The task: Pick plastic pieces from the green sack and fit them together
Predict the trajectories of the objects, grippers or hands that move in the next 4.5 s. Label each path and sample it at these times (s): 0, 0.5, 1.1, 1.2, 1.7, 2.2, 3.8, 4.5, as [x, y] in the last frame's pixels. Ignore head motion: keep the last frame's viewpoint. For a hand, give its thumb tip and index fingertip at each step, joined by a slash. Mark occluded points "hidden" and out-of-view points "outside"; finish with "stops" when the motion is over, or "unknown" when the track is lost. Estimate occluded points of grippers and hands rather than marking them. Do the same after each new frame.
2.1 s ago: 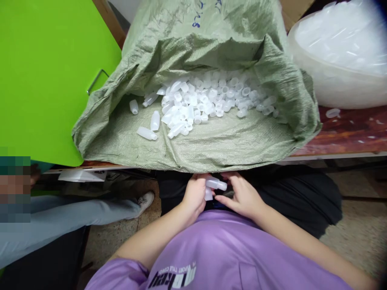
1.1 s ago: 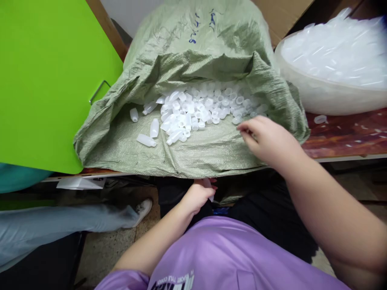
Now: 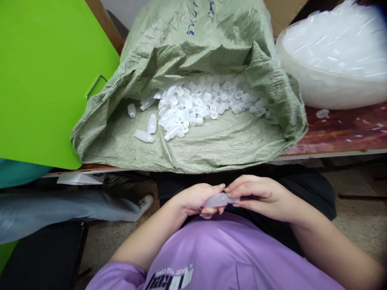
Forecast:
translucent plastic cap: [233, 198] [228, 195] [224, 193] [224, 196] [222, 192] hidden hidden hidden
left hand: [224, 182]/[221, 211] [222, 182]/[217, 205] [219, 184]/[212, 205] [219, 185]/[212, 206] [217, 183]/[213, 203] [210, 189]/[213, 182] [152, 104]/[150, 97] [143, 133]/[121, 102]
right hand: [236, 205]/[226, 199] [230, 196]/[228, 196] [224, 204]/[221, 196] [225, 206]/[219, 192] [220, 190]/[219, 187] [249, 172]/[246, 173] [229, 133]/[228, 129] [229, 135]/[229, 130]

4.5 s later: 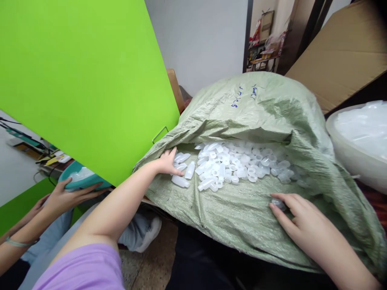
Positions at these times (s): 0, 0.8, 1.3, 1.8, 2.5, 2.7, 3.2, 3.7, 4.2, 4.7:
translucent plastic cap: [278, 204] [277, 205] [277, 203] [277, 204] [277, 204] [277, 204] [282, 208] outside outside outside
handful of translucent plastic bottles: hidden hidden hidden [180, 159] [188, 147] [183, 142] [194, 184] outside outside [242, 283]
left hand: [183, 175]/[175, 147] [166, 174]/[166, 169] unknown
right hand: [272, 207]/[272, 199] [272, 208]/[272, 199] [272, 206]/[271, 199] [273, 207]/[271, 199] [273, 206]/[271, 198] [272, 206]/[271, 199] [277, 216]/[272, 200] outside outside outside

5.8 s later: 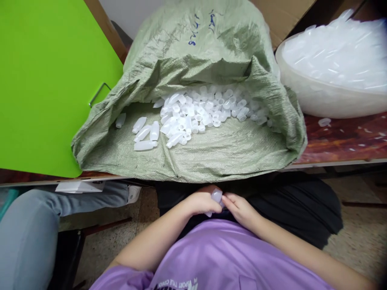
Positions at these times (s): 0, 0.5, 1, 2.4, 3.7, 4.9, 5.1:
handful of translucent plastic bottles: [215, 201] [206, 195] [205, 195] [210, 195] [207, 208] [202, 206] [205, 205]
translucent plastic cap: hidden hidden [209, 168] [228, 195] [225, 214] hidden hidden
left hand: [219, 211]/[223, 202] [215, 186]/[212, 183] [204, 183]/[209, 187] [211, 187]/[212, 187] [213, 202]/[211, 204] [207, 191]/[209, 200] [210, 191]/[209, 200]
right hand: [223, 197]/[222, 204] [211, 149]/[209, 145] [208, 174]/[206, 168] [226, 199]/[225, 192] [221, 215]/[225, 219] [222, 128]/[226, 117] [212, 128]/[216, 122]

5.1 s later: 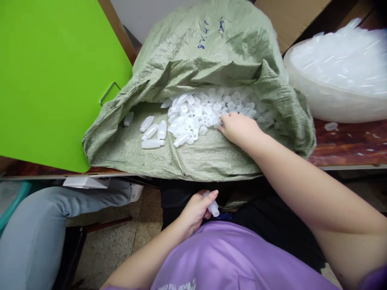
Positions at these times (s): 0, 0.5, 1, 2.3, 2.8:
handful of translucent plastic bottles: [212, 205] [214, 203] [217, 201] [221, 197] [221, 198]
translucent plastic cap: [220, 122] [224, 157] [229, 205] [232, 198] [230, 199]
right hand: [219, 129]/[223, 124] [219, 204]/[207, 198] [233, 210]/[221, 206] [231, 202]/[229, 200] [230, 198]/[228, 200]

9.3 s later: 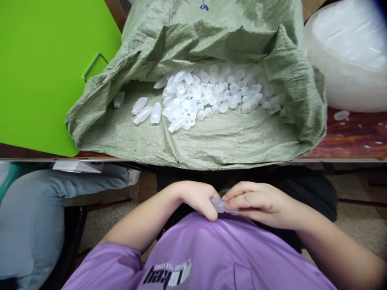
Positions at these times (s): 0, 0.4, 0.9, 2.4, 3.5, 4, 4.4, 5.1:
small translucent plastic bottle: [218, 205] [220, 192] [218, 191] hidden hidden hidden hidden hidden
translucent plastic cap: [231, 208] [231, 193] [228, 192] hidden hidden hidden hidden hidden
small translucent plastic bottle: [119, 99] [119, 99] [119, 99] [119, 99] hidden hidden hidden [145, 108]
left hand: [213, 220]/[208, 211] [219, 204]/[217, 201] [218, 200]/[215, 198] [217, 195]/[219, 182] [123, 100]/[117, 94] [124, 106]/[119, 95] [128, 101]/[127, 98] [147, 121]/[150, 100]
right hand: [239, 213]/[224, 212] [231, 189]/[232, 195] [229, 189]/[225, 193] [240, 191]/[241, 197] [240, 142]/[240, 134] stops

